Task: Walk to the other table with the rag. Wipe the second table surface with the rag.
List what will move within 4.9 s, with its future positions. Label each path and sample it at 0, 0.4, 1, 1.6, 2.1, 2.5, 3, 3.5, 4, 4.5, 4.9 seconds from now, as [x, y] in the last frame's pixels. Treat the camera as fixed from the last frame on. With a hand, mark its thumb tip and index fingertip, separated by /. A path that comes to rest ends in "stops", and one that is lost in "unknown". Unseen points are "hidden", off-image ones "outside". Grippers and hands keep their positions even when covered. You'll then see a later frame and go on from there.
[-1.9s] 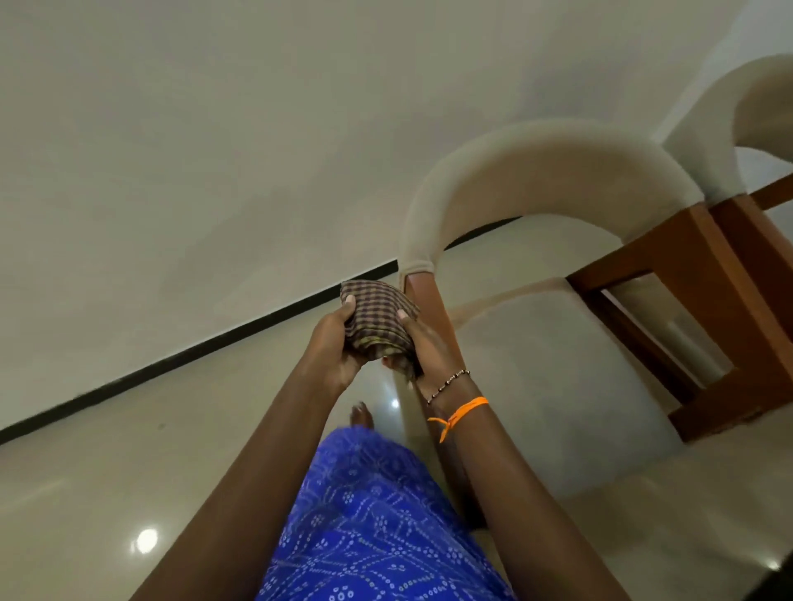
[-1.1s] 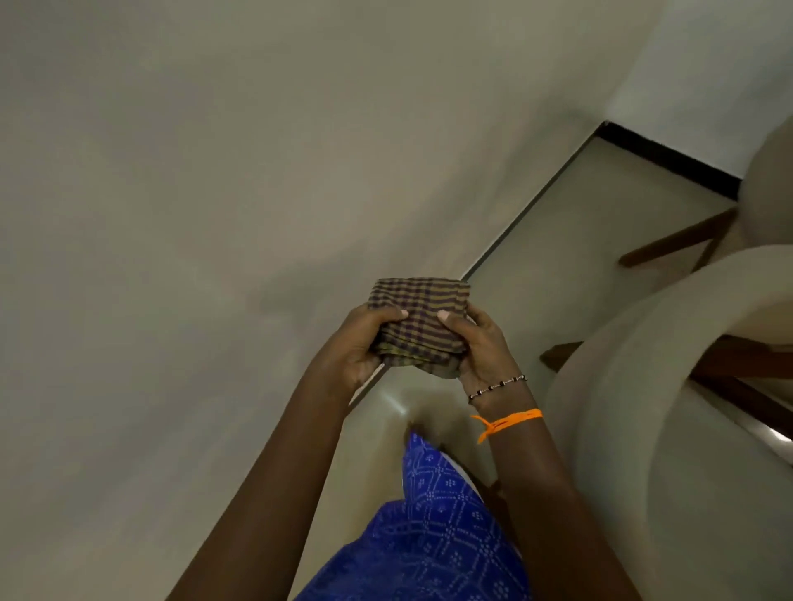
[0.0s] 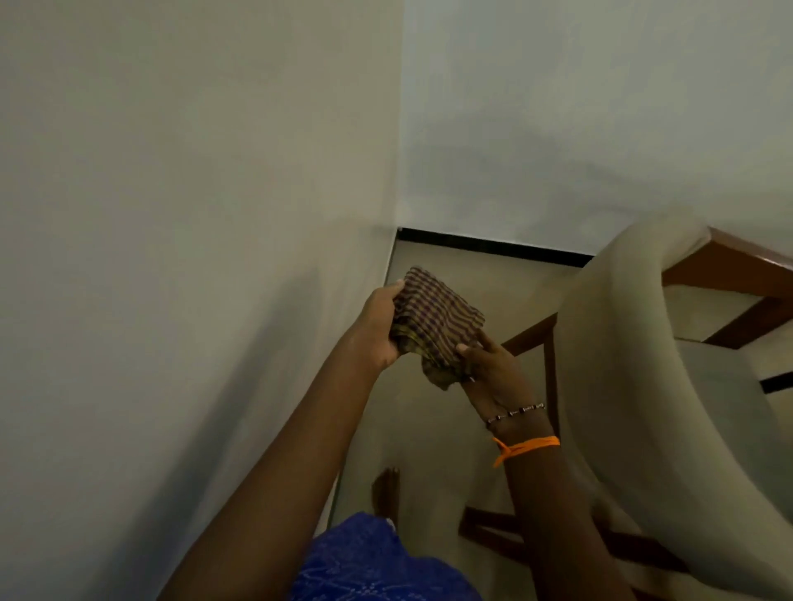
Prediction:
brown checkered rag: [435, 323] [480, 201] [603, 122] [775, 165] outside outside outside outside outside outside outside
left hand: [406, 283]/[432, 293] [477, 171]/[486, 180] [606, 86]/[618, 97] [787, 142]/[791, 150] outside outside outside outside outside outside outside
right hand: [455, 352]/[455, 321] [495, 210]/[485, 209] [618, 131]/[619, 133] [771, 179]/[780, 187] outside outside outside outside outside outside outside

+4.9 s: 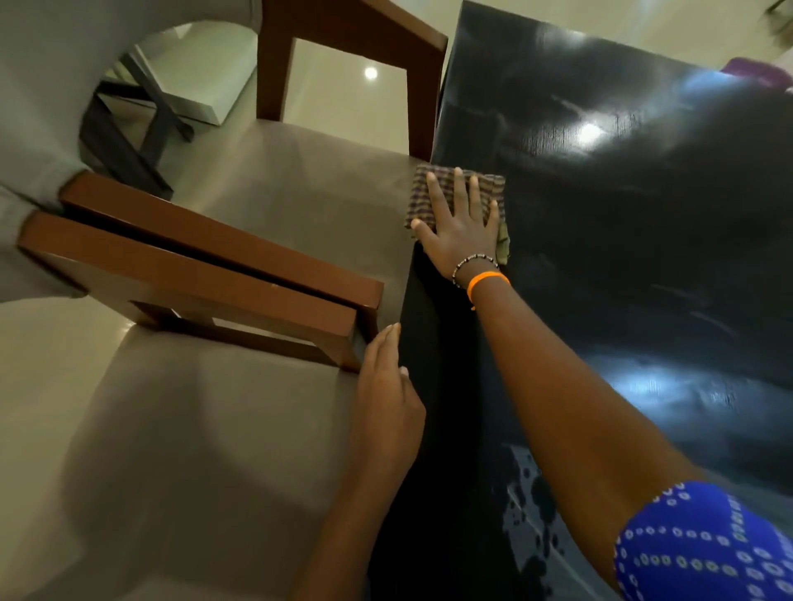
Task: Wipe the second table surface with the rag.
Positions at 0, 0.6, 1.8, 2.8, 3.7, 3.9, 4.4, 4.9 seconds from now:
brown checkered rag: [458, 207] [467, 245] [780, 370] [708, 408] [760, 473] [624, 446] [393, 490] [782, 528]
left hand: [402, 362]/[399, 314] [497, 412]/[487, 357] [651, 491]/[624, 432] outside/[690, 518] outside/[636, 541] outside/[516, 547] outside outside
right hand: [417, 219]/[433, 172] [425, 260]/[434, 214] [722, 359]/[756, 326] [663, 426]/[675, 376] [699, 464]/[732, 420] [569, 449]/[594, 397] [355, 547]/[342, 482] [735, 542]/[752, 489]

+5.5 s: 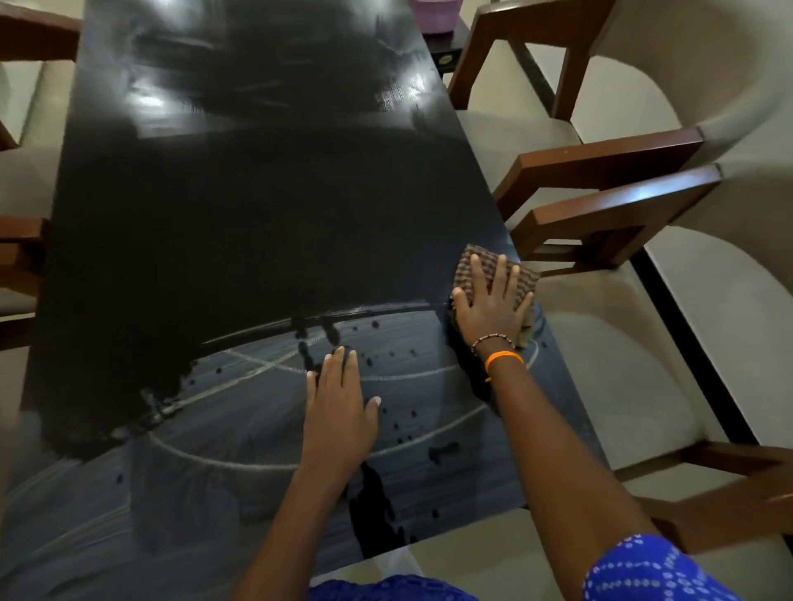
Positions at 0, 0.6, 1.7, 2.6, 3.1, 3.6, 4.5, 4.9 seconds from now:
brown checkered rag: [494, 285] [165, 347] [141, 412] [439, 335] [516, 275] [503, 240] [384, 357] [80, 437]
left hand: [374, 385]/[345, 339] [115, 481]/[72, 439] [100, 515]/[66, 469] [384, 402]/[372, 352] [463, 377]/[445, 321] [463, 380]/[445, 323] [289, 489]/[268, 436] outside/[11, 575]
right hand: [459, 291]/[477, 256] [122, 384]/[118, 331] [121, 471]/[96, 420] [409, 360]/[409, 313] [492, 292]/[498, 256] [479, 255]/[485, 221] [338, 368]/[347, 320] [22, 501]/[6, 442]

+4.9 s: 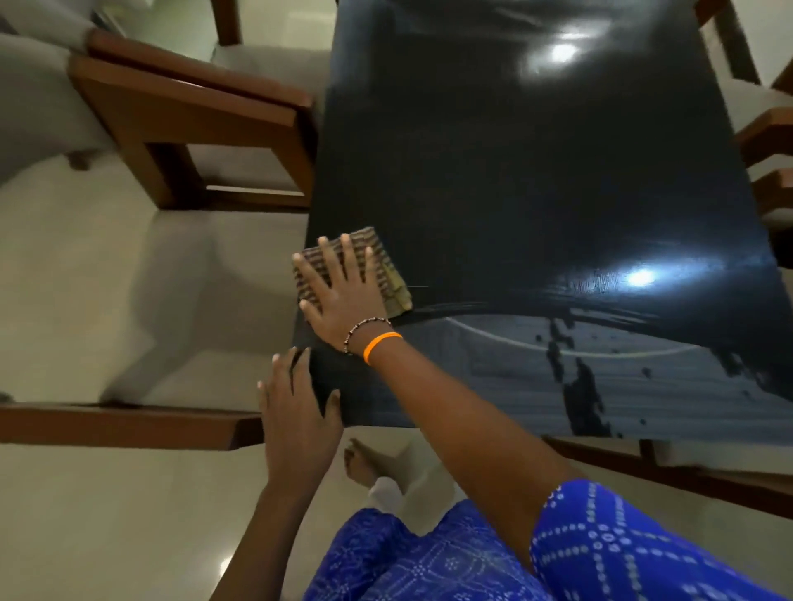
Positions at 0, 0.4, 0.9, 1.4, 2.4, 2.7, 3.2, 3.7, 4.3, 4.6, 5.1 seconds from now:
brown checkered rag: [348, 270] [335, 240] [345, 329] [561, 267] [559, 365] [431, 382] [392, 391] [673, 407] [457, 332] [641, 345] [398, 257]
left hand: [331, 391]/[307, 352] [289, 409]/[287, 378] [333, 418]/[298, 378] [377, 418]/[334, 352] [329, 464]/[334, 428] [320, 460]/[328, 423] [330, 464]/[329, 432] [452, 445]/[450, 405] [384, 390]/[377, 353] [407, 367]/[402, 329] [355, 352]/[361, 324]
right hand: [307, 305]/[302, 258] [302, 271]/[293, 229] [321, 367]/[306, 326] [522, 274]/[540, 235] [523, 380]/[530, 333] [391, 401]/[398, 350] [369, 438]/[350, 393] [627, 414]/[652, 372] [426, 366]/[423, 319] [597, 341]/[625, 307] [363, 277]/[366, 233]

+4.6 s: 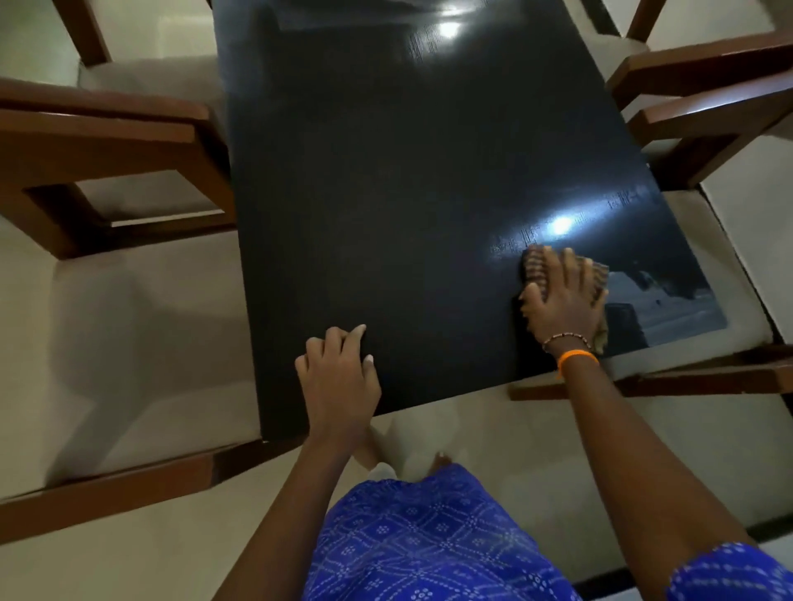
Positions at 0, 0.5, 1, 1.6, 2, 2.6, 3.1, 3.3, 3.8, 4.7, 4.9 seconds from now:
brown checkered rag: [565, 283] [334, 255] [531, 221] [627, 150] [637, 177] [589, 265] [641, 296] [697, 289] [614, 331] [677, 321] [610, 338]
left hand: [368, 356]/[355, 322] [315, 356]/[314, 327] [463, 304]/[453, 268] [588, 269]/[563, 231] [597, 285]/[561, 236] [546, 361]/[519, 289] [556, 369]/[560, 296] [569, 364]/[582, 296] [567, 358]/[584, 299] [528, 362]/[517, 310] [509, 369]/[494, 319]
right hand: [530, 289]/[546, 253] [305, 281]/[297, 238] [507, 237]/[507, 196] [604, 154]/[612, 123] [614, 185]/[618, 152] [556, 277]/[566, 235] [618, 321]/[612, 281] [676, 296]/[677, 265] [579, 343]/[590, 309] [664, 320]/[700, 339] [604, 335]/[636, 357]

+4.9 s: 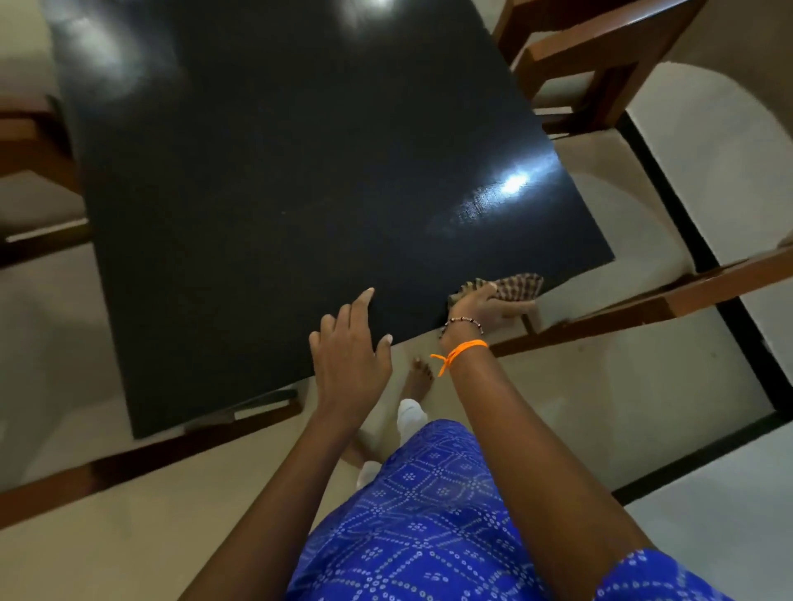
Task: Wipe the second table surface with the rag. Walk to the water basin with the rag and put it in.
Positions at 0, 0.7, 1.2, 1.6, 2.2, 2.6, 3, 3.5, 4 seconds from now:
brown checkered rag: [501, 289] [183, 435] [8, 522] [236, 369] [438, 297] [559, 256] [617, 250] [703, 258] outside
left hand: [387, 333]/[364, 284] [140, 533]/[107, 502] [173, 536]/[169, 519] [253, 459]/[263, 431] [430, 371]/[415, 345] [545, 329]/[518, 300] [599, 317]/[577, 293] [743, 236]/[722, 236] outside
right hand: [492, 287]/[529, 305] [192, 418]/[227, 426] [55, 525]/outside [251, 405]/[194, 384] [446, 333]/[411, 306] [561, 288]/[535, 258] [626, 266]/[618, 227] [691, 250]/[694, 225] outside

